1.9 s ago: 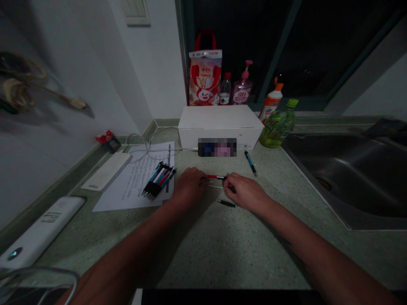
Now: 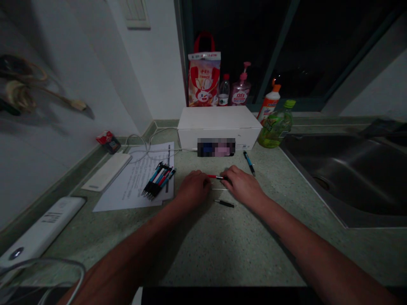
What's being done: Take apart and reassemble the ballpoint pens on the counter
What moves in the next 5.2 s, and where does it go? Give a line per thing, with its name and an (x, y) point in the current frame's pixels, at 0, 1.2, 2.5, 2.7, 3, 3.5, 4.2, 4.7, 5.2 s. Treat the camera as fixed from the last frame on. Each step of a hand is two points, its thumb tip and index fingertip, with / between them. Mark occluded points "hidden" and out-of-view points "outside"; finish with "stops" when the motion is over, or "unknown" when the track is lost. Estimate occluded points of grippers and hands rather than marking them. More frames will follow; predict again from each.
red ballpoint pen: (216, 177) (218, 183) (225, 178) (226, 174) (227, 172) (223, 175) (228, 171) (223, 176) (222, 181)
black pen grip section: (226, 203) (226, 203) (226, 203) (226, 203) (226, 203) (226, 203) (205, 168) (211, 174) (213, 179)
thin white pen refill: (219, 189) (216, 189) (215, 176) (215, 175) (215, 172) (215, 170) (220, 167) hidden hidden
left hand: (207, 183)/(208, 185) (207, 182)/(209, 185) (205, 177)/(209, 178) (204, 174)/(208, 177) (202, 171)/(205, 174) (209, 177)/(209, 166) (201, 171)/(205, 172) (204, 176)/(208, 175) (208, 177)/(211, 181)
right hand: (224, 180)/(222, 178) (220, 185)/(218, 184) (225, 177)/(221, 176) (226, 176)/(222, 175) (228, 175)/(224, 174) (227, 177)/(218, 172) (233, 174)/(223, 169) (231, 179)/(219, 175) (222, 183)/(220, 182)

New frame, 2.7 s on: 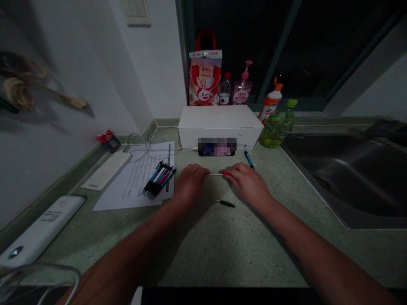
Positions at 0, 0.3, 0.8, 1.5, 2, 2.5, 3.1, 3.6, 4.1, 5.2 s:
black pen grip section: (226, 203) (226, 203) (226, 203) (206, 167) (211, 174) (213, 179) stops
thin white pen refill: (216, 175) (216, 172) (216, 169) (220, 167) hidden hidden hidden hidden hidden hidden
left hand: (205, 174)/(208, 176) (202, 171)/(206, 174) (209, 176)/(209, 165) (201, 171)/(205, 171) (205, 175)/(209, 175) (208, 177)/(211, 181) stops

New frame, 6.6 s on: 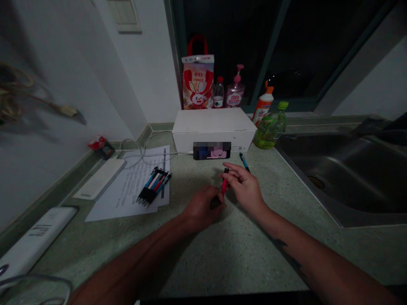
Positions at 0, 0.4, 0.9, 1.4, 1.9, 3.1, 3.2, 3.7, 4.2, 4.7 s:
red ballpoint pen: (225, 184) (225, 177) (224, 180) (260, 157) (249, 162) stops
left hand: (220, 206)/(221, 204) (221, 200)/(223, 200) (222, 201)/(224, 202) (215, 193)/(219, 187) (173, 173)/(175, 174) (197, 176)/(201, 176) (199, 177)/(202, 177) (200, 179)/(202, 180) (202, 179)/(202, 180) (203, 182)/(205, 182)
right hand: (222, 175)/(220, 166) (221, 178)/(223, 163) (222, 180)/(222, 166) (256, 157)/(256, 151) (252, 159)/(256, 154) (223, 175)/(218, 175) stops

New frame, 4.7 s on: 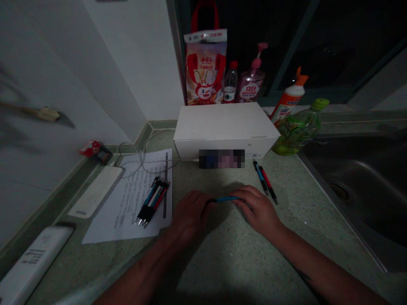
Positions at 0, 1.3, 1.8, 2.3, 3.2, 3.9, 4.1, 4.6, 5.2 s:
blue ballpoint pen: (226, 199) (224, 203) (231, 199) (236, 191) (229, 203) (228, 202) (231, 203) (233, 205) (233, 216)
black pen grip section: (211, 201) (212, 204) (210, 201) (204, 197) (210, 209) hidden hidden hidden (211, 208)
thin white pen refill: hidden hidden (220, 199) (216, 190) (222, 208) (228, 209) (228, 208) (225, 208) hidden
left hand: (212, 203)/(213, 201) (211, 205)/(216, 204) (209, 204)/(213, 202) (203, 199)/(208, 196) (216, 209)/(217, 200) (217, 211)/(223, 212) (221, 221)/(225, 223) (221, 219)/(220, 222) (211, 212)/(212, 211)
right hand: (234, 200)/(228, 196) (229, 204)/(223, 201) (232, 200)/(225, 196) (237, 193)/(230, 188) (231, 204)/(221, 202) (229, 199)/(225, 197) (230, 200)/(227, 198) (230, 201)/(228, 201) (228, 209)/(227, 210)

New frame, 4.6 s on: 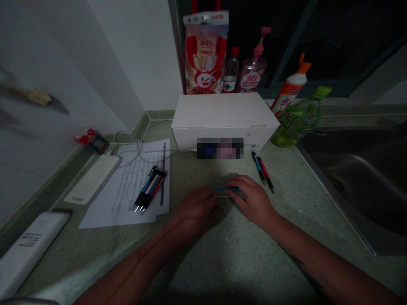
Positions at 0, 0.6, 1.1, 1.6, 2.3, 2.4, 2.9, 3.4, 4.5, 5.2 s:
blue ballpoint pen: (229, 189) (229, 200) (226, 204) (226, 208) (230, 230) stops
black pen grip section: hidden (208, 196) (207, 197) (204, 187) (206, 185) (202, 184) hidden hidden (204, 193) (219, 197)
thin white pen refill: (222, 196) hidden hidden (220, 193) (231, 203) (234, 198) (225, 216) (231, 216) (229, 238) (229, 238)
left hand: (218, 207)/(216, 210) (207, 200)/(209, 199) (202, 198)/(204, 197) (201, 189)/(201, 188) (203, 188)/(207, 184) (199, 188)/(203, 185) (211, 197)/(213, 196) (211, 198)/(217, 193) (199, 194)/(198, 196) (215, 199)/(221, 197)
right hand: (227, 189)/(225, 189) (224, 197)/(224, 198) (222, 201)/(222, 200) (220, 200)/(221, 198) (239, 181)/(237, 186) (241, 179)/(239, 184) (231, 194)/(229, 198) (241, 194)/(237, 198) (229, 199)/(229, 199) (223, 201)/(228, 210)

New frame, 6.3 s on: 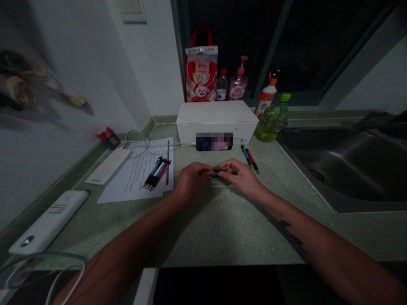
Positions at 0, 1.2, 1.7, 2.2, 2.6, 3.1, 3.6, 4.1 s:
black pen grip section: (217, 171) (222, 192) (223, 175) (221, 172) (219, 172) (220, 171) (222, 174) (223, 194)
left hand: (209, 172)/(213, 172) (198, 177)/(202, 180) (211, 175)/(212, 174) (214, 176)/(215, 175) (213, 174)/(214, 173) (213, 173)/(215, 173) (212, 174)/(214, 174) (213, 193)/(217, 195)
right hand: (218, 172)/(219, 173) (219, 197)/(218, 192) (221, 178)/(221, 176) (221, 174)/(220, 175) (221, 174)/(220, 173) (221, 174)/(219, 174) (220, 176)/(219, 175) (227, 185)/(226, 186)

